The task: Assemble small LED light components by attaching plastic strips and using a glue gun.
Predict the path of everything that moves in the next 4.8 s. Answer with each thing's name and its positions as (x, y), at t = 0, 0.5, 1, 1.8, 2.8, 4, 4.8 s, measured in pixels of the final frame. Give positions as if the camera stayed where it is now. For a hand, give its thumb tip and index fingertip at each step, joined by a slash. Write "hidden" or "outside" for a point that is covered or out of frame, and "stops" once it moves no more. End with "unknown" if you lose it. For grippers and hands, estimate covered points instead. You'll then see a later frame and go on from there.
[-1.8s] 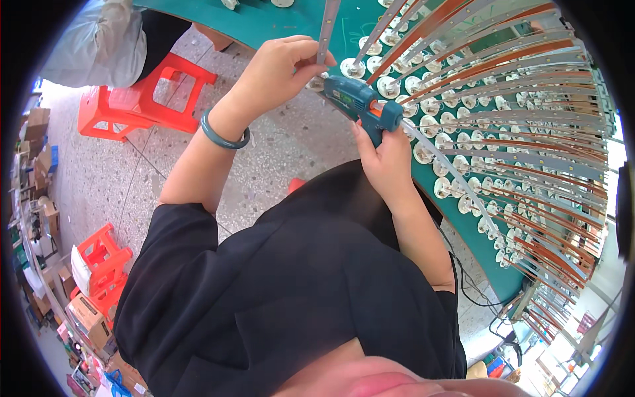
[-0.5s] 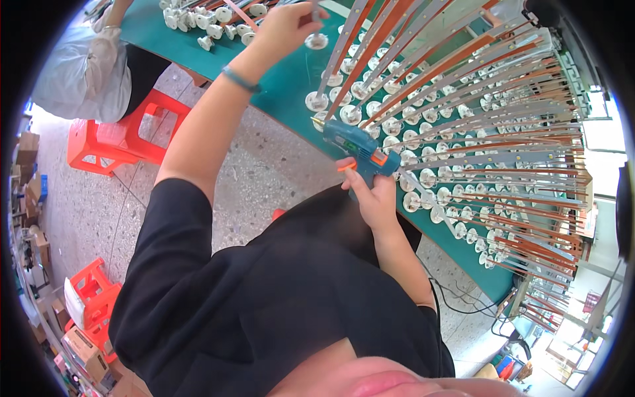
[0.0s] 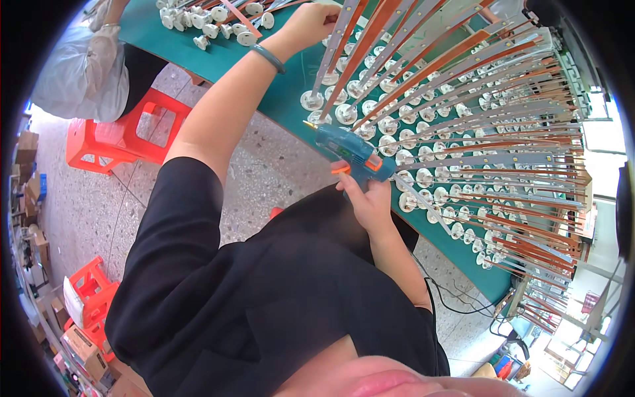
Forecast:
teal hot glue gun: (355, 153) (357, 152) (356, 154) (349, 150) (328, 137) (336, 144) (332, 141)
LED strip with round white base: hidden hidden outside (262, 56) (295, 70) (286, 62) (293, 66)
left hand: (338, 25)/(340, 25) outside outside (273, 76)/(271, 64) (292, 104)/(287, 97) (286, 104)/(293, 98) (288, 104)/(294, 98)
right hand: (342, 176)/(343, 161) (344, 178)/(345, 161) (342, 178)/(342, 166) (341, 176)/(339, 161) (322, 162)/(330, 149) (331, 166)/(332, 159) (328, 166)/(335, 159)

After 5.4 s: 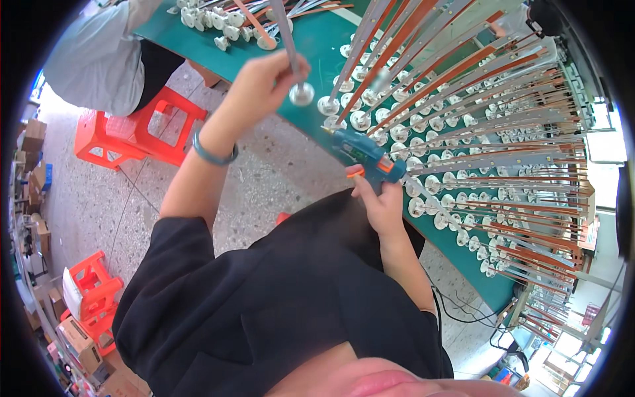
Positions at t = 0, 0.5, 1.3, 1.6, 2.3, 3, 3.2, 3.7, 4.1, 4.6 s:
teal hot glue gun: (368, 156) (369, 156) (351, 154) (337, 161) (439, 272) (448, 274) (443, 263) (439, 247) (433, 246) (431, 240)
LED strip with round white base: (284, 30) (343, 21) hidden hidden hidden hidden hidden (348, 10) stops
LED strip with round white base: hidden hidden hidden hidden (457, 181) (328, 96) (272, 25) outside outside hidden
left hand: (299, 77)/(305, 70) (337, 40)/(340, 35) (302, 45)/(304, 26) (272, 84)/(270, 60) (409, 210)/(420, 195) (349, 194)/(343, 187) (294, 69)/(285, 66) (329, 21)/(330, 18) (337, 6)/(335, 4) (348, 16)/(345, 13)
right hand: (357, 178)/(355, 169) (356, 179)/(356, 170) (343, 182)/(346, 168) (335, 189)/(342, 168) (410, 277)/(438, 262) (426, 285)/(436, 261) (420, 275)/(430, 253) (416, 260)/(423, 239) (410, 257)/(420, 238) (408, 252)/(419, 233)

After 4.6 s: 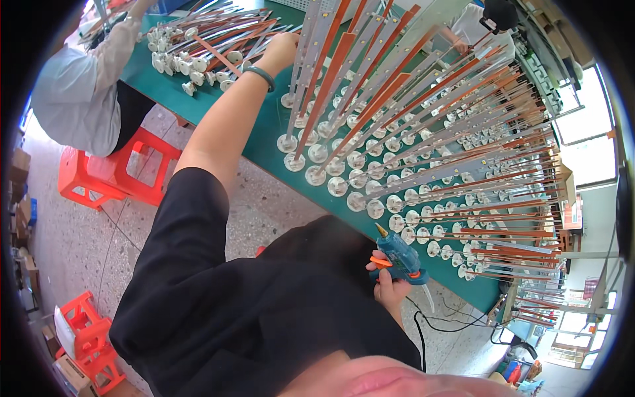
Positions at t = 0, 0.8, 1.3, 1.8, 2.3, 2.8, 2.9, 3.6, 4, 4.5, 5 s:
teal hot glue gun: (399, 256) (401, 254) (398, 253) (398, 252) (401, 252) (403, 250) (404, 250) (404, 253) (399, 254) (432, 278) (477, 296)
LED strip with round white base: hidden hidden hidden hidden hidden hidden hidden (303, 37) (290, 47) stops
left hand: (304, 51)/(301, 48) (300, 60)/(298, 59) (304, 66)/(307, 61) (308, 66)/(304, 64) (308, 69)/(304, 65) (301, 68)/(305, 58) (299, 70)/(304, 60) (296, 71)/(297, 64) (293, 73)/(294, 63) (260, 55)/(265, 55) (265, 61)/(267, 57)
right hand: (378, 271)/(387, 252) (381, 268)/(390, 250) (378, 267)/(387, 249) (379, 266)/(387, 248) (382, 265)/(390, 247) (383, 265)/(391, 247) (384, 266)/(392, 247) (383, 268)/(391, 248) (380, 268)/(385, 250) (422, 295)/(428, 272) (489, 296)/(484, 292)

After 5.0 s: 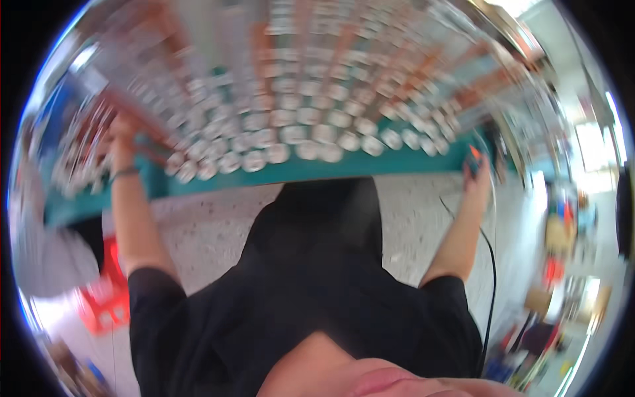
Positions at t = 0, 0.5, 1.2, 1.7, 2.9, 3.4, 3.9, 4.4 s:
teal hot glue gun: (473, 161) (475, 149) (477, 153) (477, 149) (476, 150) (477, 151) (476, 151) (473, 147)
LED strip with round white base: (122, 103) (122, 101) (124, 90) (124, 90) (111, 104) stops
left hand: (131, 121)/(131, 116) (153, 95)/(150, 92) (153, 87)/(150, 89) (152, 84)/(150, 85) (127, 105)/(127, 95) (120, 103)/(120, 95) (120, 107)/(114, 105) (120, 140)/(117, 126)
right hand: (484, 154)/(477, 153) (484, 151)/(483, 153) (484, 165)/(488, 161) (479, 169)/(482, 165) (470, 172)/(472, 168) (471, 174)/(473, 170) (472, 172)/(475, 169) (478, 167)/(480, 161)

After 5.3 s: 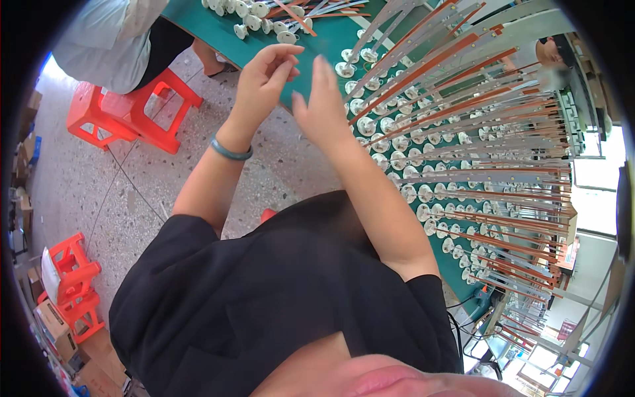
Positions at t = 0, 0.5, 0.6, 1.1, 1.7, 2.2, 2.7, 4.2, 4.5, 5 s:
LED strip with round white base: (377, 20) (377, 20) (377, 20) (377, 20) (377, 20) (377, 20) (385, 17) outside outside (201, 92)
left hand: (290, 61)/(299, 50) (167, 76)/(169, 65) (245, 117)/(250, 103) (374, 261)/(397, 209) (385, 208)/(389, 187) (323, 36)/(327, 29) (364, 46)/(364, 40) outside/(362, 11) outside (292, 103)/(302, 99)
right hand: (298, 100)/(315, 64) (304, 203)/(302, 196) (314, 200)/(314, 187) (365, 266)/(374, 259) (375, 270)/(377, 269) (412, 282)/(406, 283) (408, 292)/(406, 296) (385, 290)/(386, 290) (382, 283)/(388, 276) (326, 218)/(352, 158)

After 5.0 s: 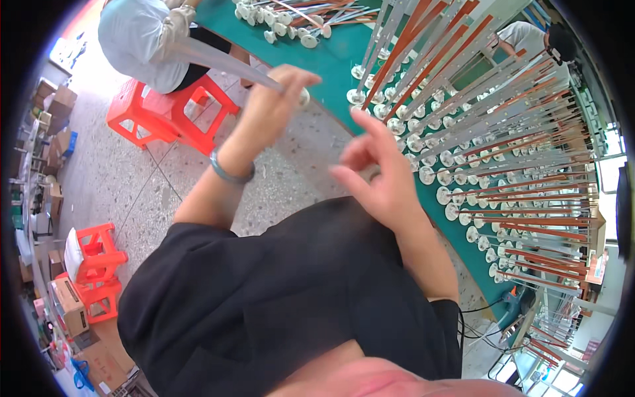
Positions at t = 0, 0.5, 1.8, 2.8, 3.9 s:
LED strip with round white base: (230, 65) (395, 167) (427, 200) (407, 194) (406, 193)
left hand: (303, 80)/(314, 79) (308, 132)/(324, 103) (191, 189)/(188, 193) (297, 73)/(299, 72) (377, 31)/(368, 31)
right hand: (335, 172)/(354, 115) (358, 152)/(351, 146) (412, 191)/(404, 183) (383, 190)/(375, 183) (385, 192)/(378, 185)

